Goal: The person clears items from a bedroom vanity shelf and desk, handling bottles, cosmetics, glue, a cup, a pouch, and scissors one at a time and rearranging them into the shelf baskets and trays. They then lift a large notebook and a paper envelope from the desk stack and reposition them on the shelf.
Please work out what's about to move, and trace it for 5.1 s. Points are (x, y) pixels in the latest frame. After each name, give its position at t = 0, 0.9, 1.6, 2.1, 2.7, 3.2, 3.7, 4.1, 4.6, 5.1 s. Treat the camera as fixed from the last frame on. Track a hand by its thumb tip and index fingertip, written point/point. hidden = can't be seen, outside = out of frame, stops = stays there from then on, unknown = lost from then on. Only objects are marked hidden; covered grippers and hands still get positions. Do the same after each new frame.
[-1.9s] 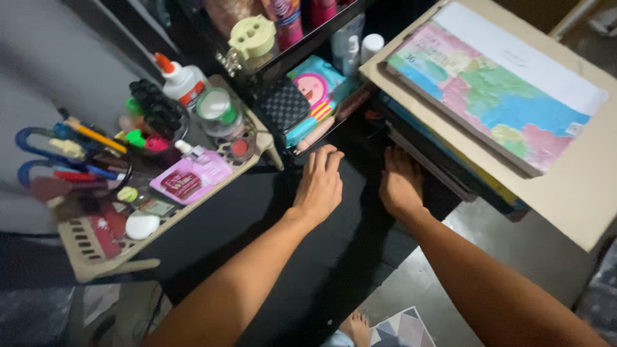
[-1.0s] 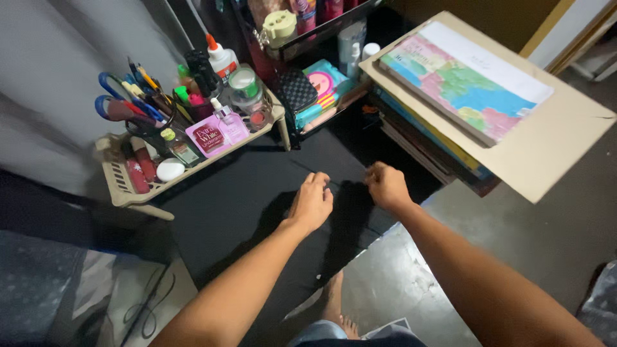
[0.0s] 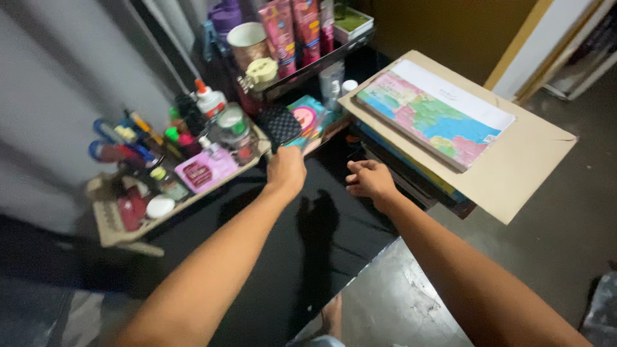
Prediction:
clear plastic ruler: (330, 139) (309, 107) (321, 120) (327, 144) (331, 140) (333, 140) (329, 142) (327, 144) (334, 133) hidden
left hand: (300, 158)/(297, 161) (299, 117)/(299, 120) (303, 161)/(296, 154) (313, 167)/(309, 155) (325, 152)/(326, 144) (324, 151)/(326, 148) (309, 161)/(312, 156) (305, 160)/(311, 154) (335, 151)/(328, 134) (395, 127)/(351, 105)
right hand: (351, 163)/(350, 166) (371, 179)/(368, 185) (364, 179)/(362, 186) (372, 178)/(370, 185) (389, 192)/(387, 197) (386, 192)/(384, 199) (385, 196)/(383, 203) (379, 195)/(376, 203) (373, 179)/(370, 187) (429, 115)/(435, 108)

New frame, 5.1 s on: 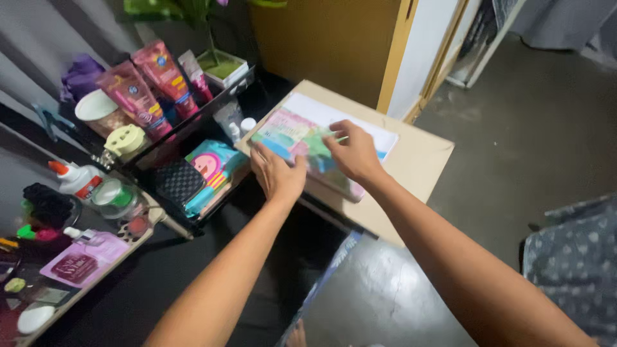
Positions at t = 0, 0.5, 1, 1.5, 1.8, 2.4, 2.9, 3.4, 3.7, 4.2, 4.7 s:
colorful soft pastels box: (323, 143) (317, 144) (317, 140) (346, 94) (338, 54) outside (344, 23) (334, 61) (344, 57) (343, 55) (342, 45)
left hand: (301, 155)/(254, 141) (302, 151)/(269, 152) (293, 138)/(281, 139) (317, 90)/(319, 87) (313, 82)/(312, 89) (305, 72)/(294, 65) (322, 85)/(313, 70) (330, 94)/(323, 78) (336, 93)/(334, 76) (334, 97)/(332, 76) (331, 98)/(327, 71)
right hand: (326, 140)/(332, 131) (357, 150)/(380, 128) (359, 146)/(375, 152) (373, 103)/(369, 110) (365, 69)/(364, 69) (357, 46)/(361, 31) (355, 75)/(361, 58) (349, 105)/(354, 94) (350, 108)/(354, 98) (347, 109)/(352, 104) (345, 105)/(349, 101)

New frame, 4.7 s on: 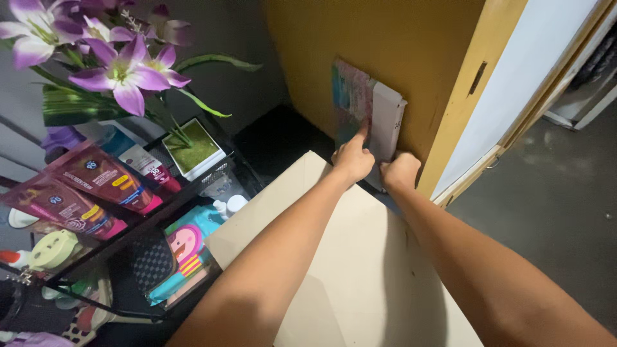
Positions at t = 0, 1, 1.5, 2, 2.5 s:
colorful soft pastels box: (366, 120) (333, 182) stops
large tan paper envelope: (342, 268) (342, 268) (352, 271) (358, 266) (368, 240)
left hand: (366, 154)/(366, 119) (333, 201)/(312, 169) (300, 218)/(256, 198) (298, 238)/(270, 233) (311, 214)/(306, 203)
right hand: (386, 162)/(392, 156) (416, 201)/(454, 186) (454, 259)/(538, 262) (476, 263)/(476, 250) (500, 254)/(493, 231)

